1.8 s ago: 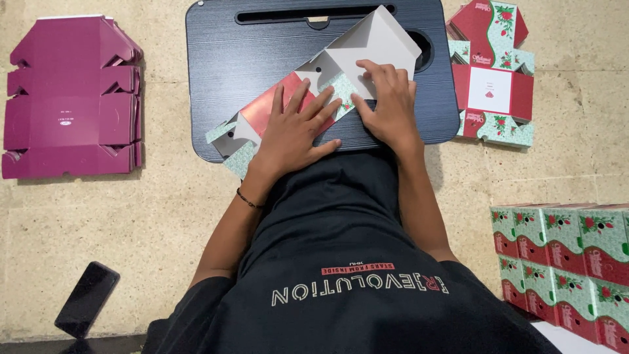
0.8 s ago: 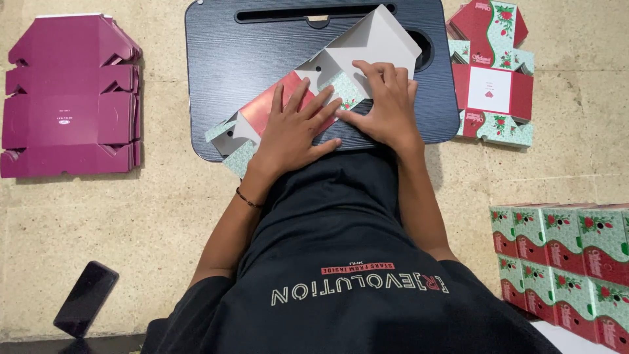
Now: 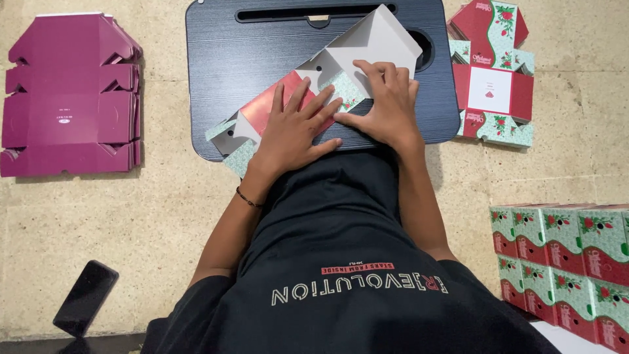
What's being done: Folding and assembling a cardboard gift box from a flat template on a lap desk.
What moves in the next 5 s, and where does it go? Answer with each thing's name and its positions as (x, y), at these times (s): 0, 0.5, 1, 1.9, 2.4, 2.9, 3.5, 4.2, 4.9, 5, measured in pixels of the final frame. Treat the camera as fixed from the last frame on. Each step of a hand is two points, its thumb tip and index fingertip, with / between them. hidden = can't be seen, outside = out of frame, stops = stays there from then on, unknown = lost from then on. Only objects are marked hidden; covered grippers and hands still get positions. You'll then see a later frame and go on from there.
red and mint floral cardboard gift box: (314, 93) (314, 93) (314, 93) (281, 120) stops
left hand: (341, 142)/(341, 98) (341, 142)/(340, 99) (336, 134)/(341, 101) (329, 138)/(323, 125) (339, 141)/(342, 107) (340, 141)/(340, 103) stops
right hand: (335, 115)/(353, 64) (339, 106)/(355, 67) (390, 75)/(410, 59) (344, 108)/(352, 86) (371, 89)/(377, 66) (370, 89)/(383, 50) (368, 89)/(383, 52) (346, 101)/(373, 54) (361, 89)/(379, 54) (338, 109)/(370, 56)

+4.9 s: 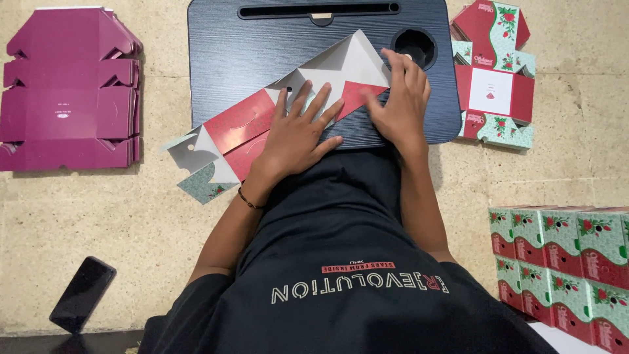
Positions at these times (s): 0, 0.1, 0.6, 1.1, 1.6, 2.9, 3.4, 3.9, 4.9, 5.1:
red and mint floral cardboard gift box: (282, 116) (282, 116) (282, 116) (282, 116) (283, 113) (309, 73) (324, 70) (338, 95) (349, 103) (342, 100)
left hand: (342, 139)/(341, 102) (342, 140)/(341, 101) (342, 140)/(341, 101) (342, 139)/(342, 100) (343, 139)/(343, 100) (220, 100)/(219, 99) (259, 99)/(258, 100) (262, 95)/(261, 97) (313, 120)/(313, 120) (306, 111)/(306, 116)
right hand: (363, 88)/(382, 53) (340, 108)/(373, 56) (339, 108)/(373, 54) (344, 104)/(373, 56) (341, 110)/(366, 74) (369, 75)/(386, 66) (297, 85)/(296, 88) (311, 98)/(305, 101) (321, 99)/(313, 95) (359, 107)/(370, 79)

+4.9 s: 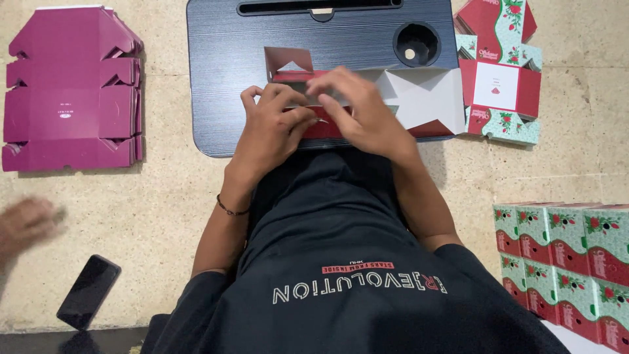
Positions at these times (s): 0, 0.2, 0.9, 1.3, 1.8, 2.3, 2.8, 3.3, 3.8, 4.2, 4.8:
red and mint floral cardboard gift box: (349, 100) (342, 97) (332, 67) (326, 62) (317, 66) (313, 67) (314, 68) (309, 64) (329, 74) (325, 67) (317, 64)
left hand: (313, 118)/(313, 118) (305, 109)/(306, 114) (310, 113)/(311, 111) (305, 107)/(309, 99) (283, 90)/(281, 88) (308, 113)/(310, 124) (310, 115)/(310, 123) (310, 109)/(310, 109) (293, 108)/(309, 80) (285, 93)/(279, 95) (298, 84)/(294, 84)
right hand: (320, 97)/(312, 93) (360, 104)/(371, 75) (329, 97)/(323, 97) (325, 95)/(310, 92) (331, 92)/(315, 83) (341, 83)/(328, 79) (337, 84)/(334, 81) (329, 110)/(335, 100) (361, 67)/(362, 64) (305, 93)/(315, 62) (330, 92)/(330, 95)

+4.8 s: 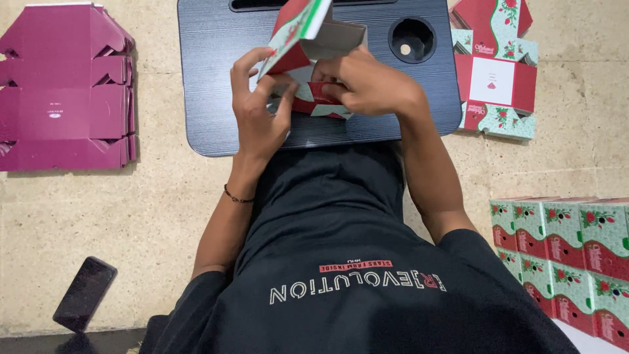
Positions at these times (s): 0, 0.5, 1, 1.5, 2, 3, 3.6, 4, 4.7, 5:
red and mint floral cardboard gift box: (313, 61) (315, 65) (326, 62) (329, 58) (337, 59) (344, 62) (348, 64) (349, 64) (343, 59) (338, 65)
left hand: (294, 81)/(290, 81) (298, 87)/(291, 81) (310, 98)/(307, 95) (305, 92)/(299, 93) (321, 94)/(313, 91) (322, 96)/(314, 100) (325, 96)/(317, 104) (329, 96)/(321, 103) (313, 89)/(326, 71) (303, 84)/(308, 65)
right hand: (327, 89)/(327, 92) (328, 95)/(326, 99) (323, 91)/(308, 69) (357, 91)/(365, 95) (360, 93)/(364, 95) (362, 95)/(366, 95) (359, 98)/(367, 106) (347, 100)/(353, 104) (332, 92)/(336, 90) (384, 72)/(392, 66)

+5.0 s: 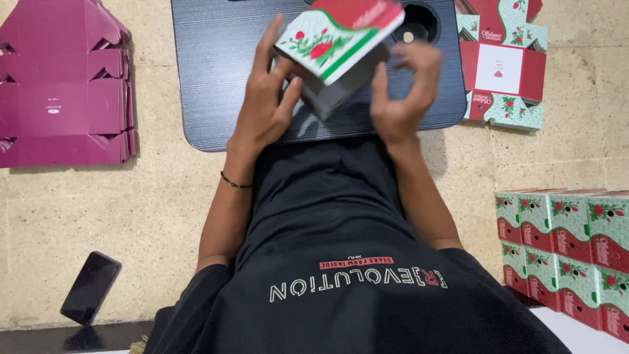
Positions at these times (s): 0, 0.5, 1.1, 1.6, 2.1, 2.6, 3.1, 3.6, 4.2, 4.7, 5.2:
red and mint floral cardboard gift box: (336, 54) (327, 60) (324, 73) (325, 71) (325, 72) (325, 72) (323, 70) (327, 72) (327, 73) (327, 68) (325, 60)
left hand: (300, 76)/(305, 55) (275, 55)/(270, 63) (269, 67)/(261, 87) (269, 77)/(265, 90) (267, 77)/(259, 95) (270, 83)/(260, 99) (265, 96)/(261, 103) (271, 90)/(265, 98) (274, 87)/(266, 98) (291, 102)/(272, 96) (287, 90)/(286, 79)
right hand: (385, 61)/(393, 55) (376, 25)/(377, 25) (365, 48)/(381, 69) (354, 68)/(368, 65) (355, 67)/(383, 78) (357, 67)/(385, 79) (354, 71)/(381, 85) (386, 60)/(395, 83) (377, 63)/(392, 88) (367, 86)/(386, 71) (367, 83)/(369, 73)

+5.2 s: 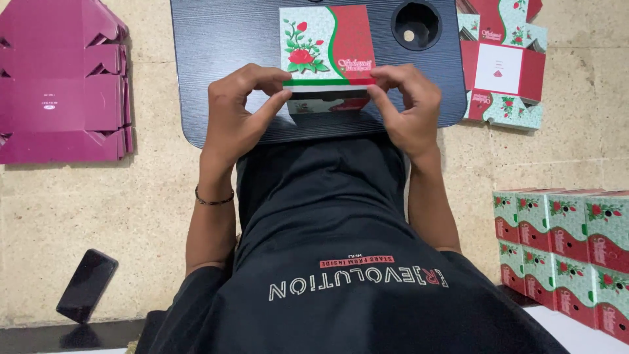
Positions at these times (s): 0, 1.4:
red and mint floral cardboard gift box: (328, 59) (340, 53)
left hand: (289, 88)/(289, 78) (294, 75)/(295, 72)
right hand: (370, 82)/(372, 73) (372, 89)/(370, 89)

